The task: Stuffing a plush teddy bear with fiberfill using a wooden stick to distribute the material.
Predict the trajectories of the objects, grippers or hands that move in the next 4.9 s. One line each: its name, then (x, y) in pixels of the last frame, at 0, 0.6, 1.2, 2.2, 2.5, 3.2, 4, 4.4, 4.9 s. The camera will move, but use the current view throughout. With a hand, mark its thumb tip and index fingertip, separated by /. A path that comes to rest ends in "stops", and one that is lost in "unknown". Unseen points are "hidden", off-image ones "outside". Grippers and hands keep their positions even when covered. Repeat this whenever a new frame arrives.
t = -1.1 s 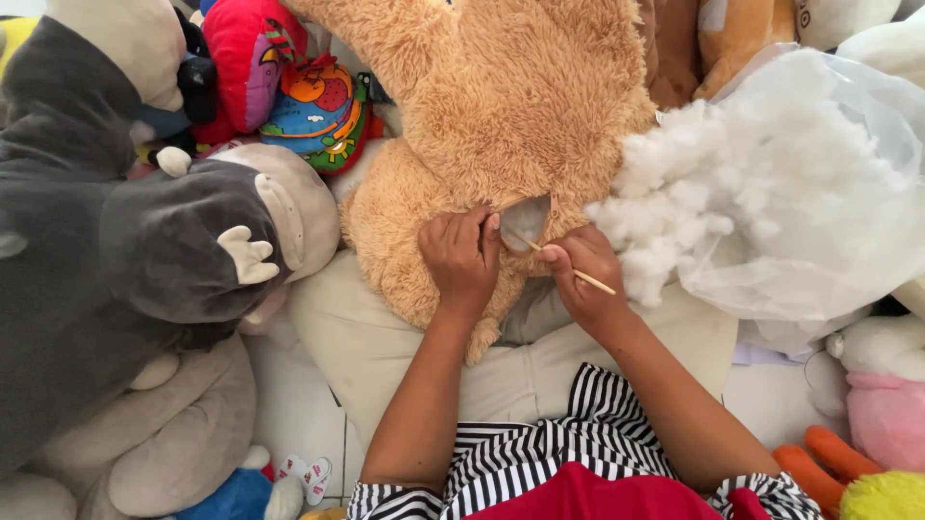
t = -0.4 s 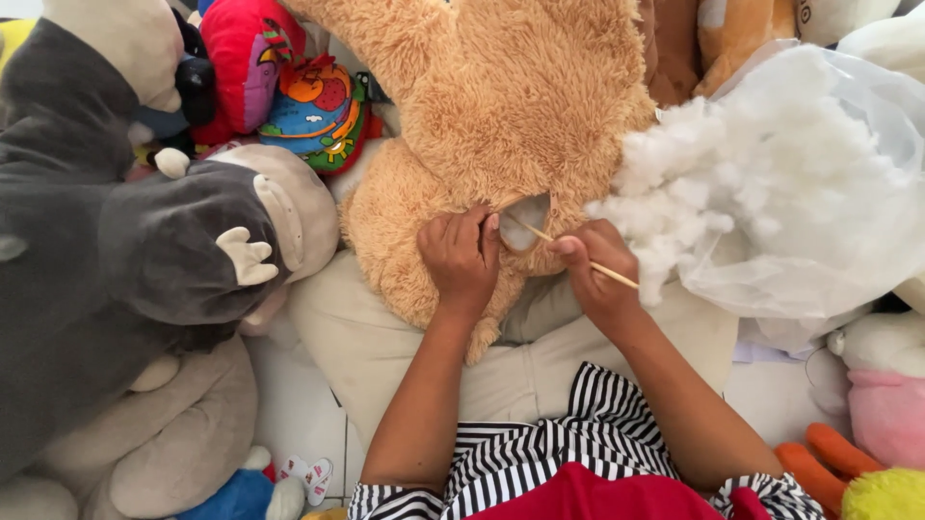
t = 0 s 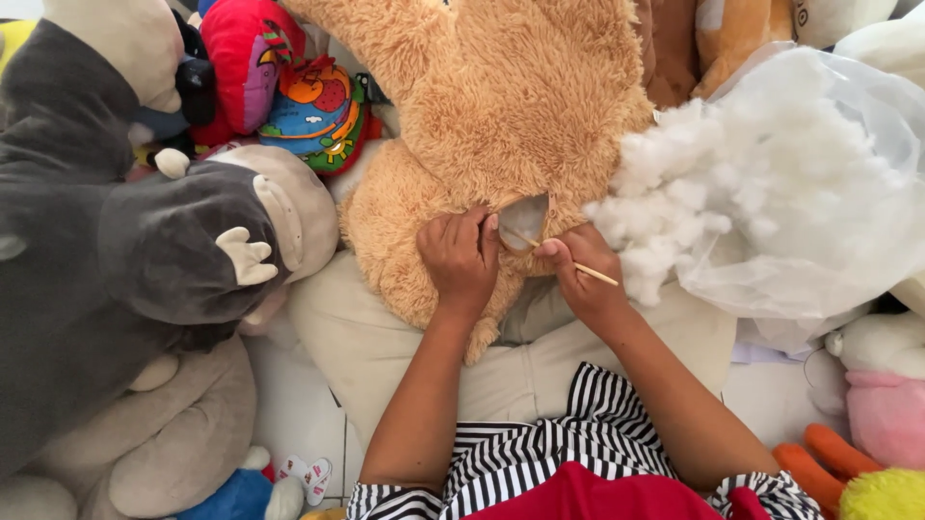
thin wooden stick: (564, 260) (600, 227) (573, 229) (642, 219) (813, 233) (693, 252) (737, 271) (722, 252) (566, 214)
small tuft of white fiberfill: hidden hidden hidden hidden hidden hidden (649, 232) (649, 259) (534, 234)
left hand: (497, 218)/(487, 216) (497, 219)/(487, 214) (498, 219)/(488, 212) (498, 221)/(488, 212) (496, 226)/(487, 203) (679, 280)/(679, 248) (657, 251)/(668, 235) (651, 278)/(641, 238) (541, 238)/(531, 230)
right hand: (547, 241)/(540, 252) (586, 227)/(585, 218) (559, 224)/(556, 219) (664, 209)/(654, 213) (817, 224)/(814, 220) (673, 277)/(682, 247) (709, 258)/(702, 256) (690, 245)/(684, 236) (541, 236)/(547, 223)

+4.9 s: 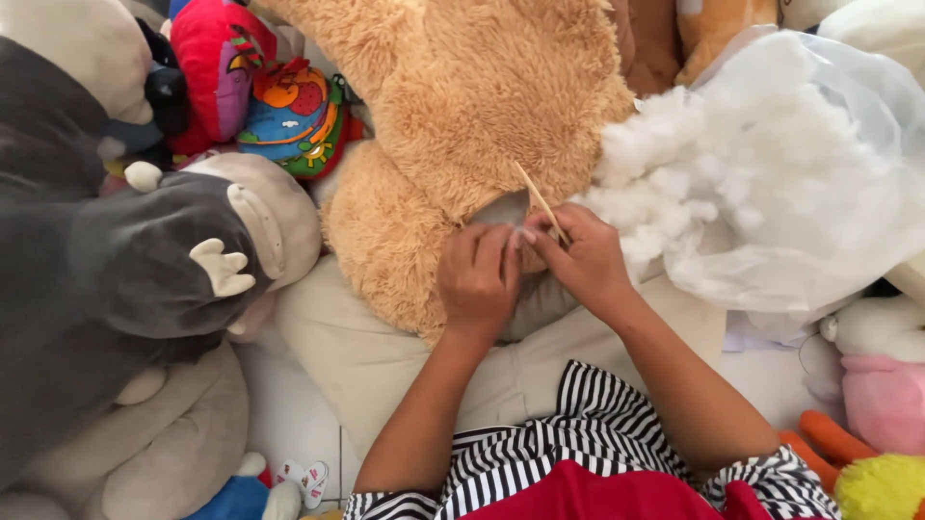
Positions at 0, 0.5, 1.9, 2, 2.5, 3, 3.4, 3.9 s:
thin wooden stick: (546, 209) (578, 241) (564, 218) (557, 214) (561, 243) (559, 244) (539, 241) (526, 238)
small tuft of white fiberfill: (515, 231) (495, 225) hidden hidden hidden hidden hidden hidden
left hand: (520, 236)/(510, 228) (468, 212)/(457, 195) stops
right hand: (523, 233)/(528, 220) (594, 187)/(565, 190) (535, 209)/(531, 205) (528, 201)/(525, 198) (533, 237)/(529, 230) (535, 233)/(531, 227) (516, 233)/(516, 230) (503, 231)/(500, 221)

